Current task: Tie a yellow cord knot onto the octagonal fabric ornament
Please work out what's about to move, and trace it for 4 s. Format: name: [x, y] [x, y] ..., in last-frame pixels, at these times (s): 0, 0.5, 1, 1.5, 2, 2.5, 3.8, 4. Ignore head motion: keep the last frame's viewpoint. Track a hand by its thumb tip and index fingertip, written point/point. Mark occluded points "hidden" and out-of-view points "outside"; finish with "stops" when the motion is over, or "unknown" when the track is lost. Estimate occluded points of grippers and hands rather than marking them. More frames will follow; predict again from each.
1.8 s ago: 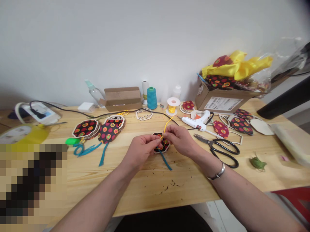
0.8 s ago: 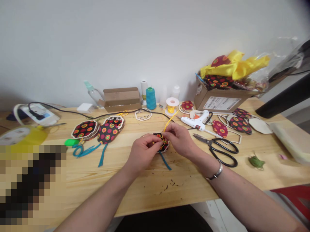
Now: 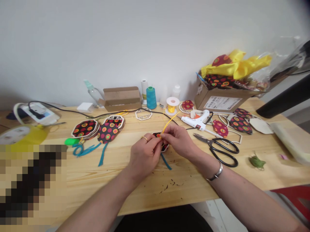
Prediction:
left hand: [160, 143]/[163, 141] [160, 142]/[163, 141] [160, 142]/[165, 142] [159, 144]/[163, 149] [160, 136]/[162, 133] [161, 138]/[162, 141] [161, 142]/[161, 143] [161, 139]/[160, 140]

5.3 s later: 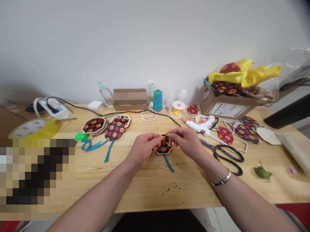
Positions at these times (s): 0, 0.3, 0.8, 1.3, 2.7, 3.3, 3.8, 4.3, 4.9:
yellow cord: [161, 136] [161, 136] [160, 137] [163, 137] [167, 137] stops
right hand: [168, 135]/[166, 137] [168, 136]/[168, 139] [163, 149]/[163, 153] [164, 135]/[164, 138] [163, 144]/[160, 138] [166, 141]/[161, 138] [164, 141]/[162, 140] [165, 138]/[166, 140] [167, 137]/[168, 140]

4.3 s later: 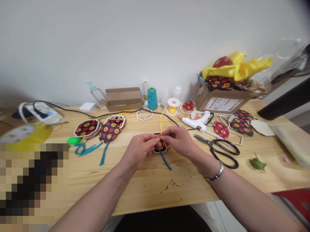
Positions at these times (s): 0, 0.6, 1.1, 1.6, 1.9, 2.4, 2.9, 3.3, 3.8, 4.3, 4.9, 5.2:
left hand: [161, 139]/[163, 140] [162, 139]/[163, 140] [160, 138]/[161, 139] [162, 141]/[162, 143] [160, 141]/[162, 142] [161, 142]/[162, 132] [161, 142]/[164, 141] [160, 142]/[162, 143] [162, 142]/[163, 142] [162, 142]/[164, 143] [162, 143]/[163, 145] [160, 139]/[161, 141]

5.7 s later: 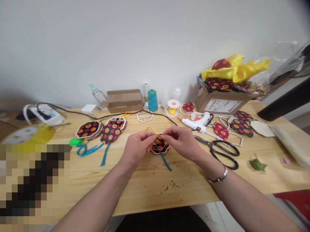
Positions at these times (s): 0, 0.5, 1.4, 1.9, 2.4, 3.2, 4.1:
left hand: [158, 135]/[159, 138] [158, 136]/[159, 136] [160, 138]/[162, 138] [162, 139]/[163, 140] stops
right hand: [162, 137]/[163, 140] [160, 146]/[159, 145] [156, 138]/[159, 135] [159, 138]/[159, 137] [159, 141]/[159, 140] [162, 138]/[164, 141] [163, 138]/[165, 142]

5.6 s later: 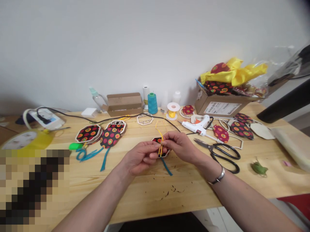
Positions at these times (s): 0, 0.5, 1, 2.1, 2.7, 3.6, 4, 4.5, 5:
yellow cord: [162, 140] [161, 140] [161, 140] [158, 139] [157, 141] [158, 140] [158, 140] [156, 140] [155, 139]
left hand: [160, 147]/[164, 146] [162, 149]/[163, 149] [163, 148]/[160, 151] [161, 144]/[160, 147] [161, 143]/[158, 148] [161, 143]/[160, 147] [160, 142]/[160, 148] [158, 142]/[159, 146] [158, 141]/[158, 146]
right hand: [162, 142]/[163, 148] [162, 144]/[162, 149] [161, 144]/[163, 149] [159, 145]/[165, 150] [162, 142]/[162, 145] [162, 141]/[165, 144] [163, 140]/[164, 144] [162, 151]/[161, 152] [162, 149]/[158, 149]

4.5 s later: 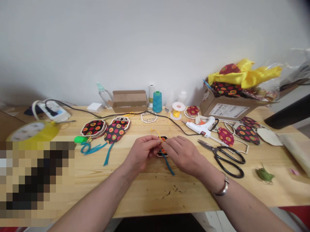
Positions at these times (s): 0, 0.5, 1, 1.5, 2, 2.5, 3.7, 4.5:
yellow cord: [161, 139] [160, 138] [163, 138] [165, 140] [170, 138] [164, 138] [167, 138] [167, 139]
left hand: [162, 140]/[163, 144] [163, 140]/[162, 145] [166, 141]/[163, 149] [167, 143]/[165, 150] [169, 145]/[168, 152] [165, 140]/[165, 146] [169, 143]/[166, 149] [169, 144]/[167, 149]
right hand: [166, 149]/[165, 151] [166, 148]/[162, 148] [163, 143]/[163, 139] [167, 138]/[167, 143] [169, 136]/[172, 141] [165, 145]/[173, 153] [165, 143]/[163, 143] [167, 140]/[168, 142]

